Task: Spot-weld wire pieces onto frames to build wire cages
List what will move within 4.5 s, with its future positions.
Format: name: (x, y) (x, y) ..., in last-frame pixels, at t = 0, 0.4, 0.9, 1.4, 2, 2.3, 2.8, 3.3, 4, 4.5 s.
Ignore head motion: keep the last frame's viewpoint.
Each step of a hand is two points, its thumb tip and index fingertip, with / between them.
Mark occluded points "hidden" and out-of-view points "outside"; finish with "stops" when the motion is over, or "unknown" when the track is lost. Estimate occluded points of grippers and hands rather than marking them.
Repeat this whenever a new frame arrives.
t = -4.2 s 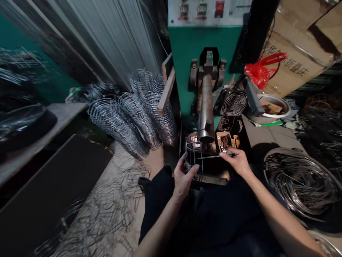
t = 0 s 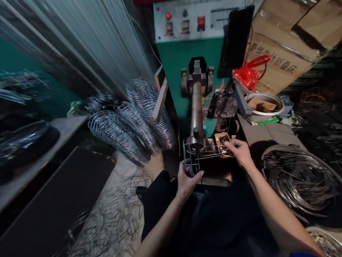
wire cage frame: (192, 157) (191, 168) (191, 167) (192, 165) (192, 164) (193, 163) (185, 201) (188, 185) (190, 166) (192, 163)
thin metal wire piece: (215, 153) (212, 166) (213, 165) (212, 161) (213, 159) (214, 159) (210, 185) (210, 181) (208, 162) (210, 158)
left hand: (202, 171)/(191, 161) (202, 185)/(190, 173) (202, 184)/(190, 172) (203, 181)/(190, 169) (203, 179)/(190, 167) (203, 177)/(191, 166) (174, 199)/(175, 180) (191, 205)/(188, 191) (195, 182)/(186, 167) (197, 176)/(189, 163)
right hand: (225, 143)/(235, 151) (225, 154)/(235, 162) (225, 153)/(234, 160) (225, 150)/(231, 157) (224, 148)/(230, 155) (225, 147)/(233, 155) (225, 188)/(223, 184) (224, 185)/(228, 184) (217, 154)/(226, 157) (217, 150)/(228, 153)

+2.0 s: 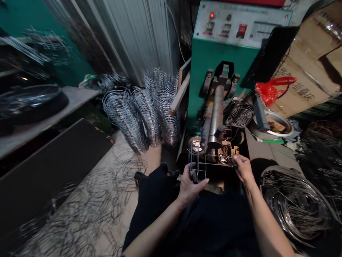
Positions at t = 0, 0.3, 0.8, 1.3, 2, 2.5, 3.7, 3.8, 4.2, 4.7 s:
wire cage frame: (198, 163) (199, 162) (184, 198) (191, 183) (196, 165) (198, 163) (198, 158) (198, 158) (199, 156) (197, 162)
thin metal wire piece: (219, 164) (219, 164) (210, 188) (213, 184) (214, 165) (216, 162) (215, 160) (215, 160) (215, 157) (218, 164)
left hand: (207, 180)/(196, 165) (208, 179)/(196, 165) (178, 192)/(178, 174) (191, 203)/(188, 188) (200, 181)/(191, 165) (202, 175)/(195, 162) (202, 171)/(194, 158) (202, 169)/(194, 156) (203, 166)/(195, 155) (203, 177)/(197, 166)
right hand: (233, 156)/(236, 164) (234, 155)/(239, 164) (225, 195)/(222, 190) (227, 191)/(230, 192) (225, 160)/(233, 165) (226, 156)/(235, 162) (223, 157)/(230, 165) (223, 156)/(230, 163) (223, 153)/(230, 161) (237, 165)/(238, 158)

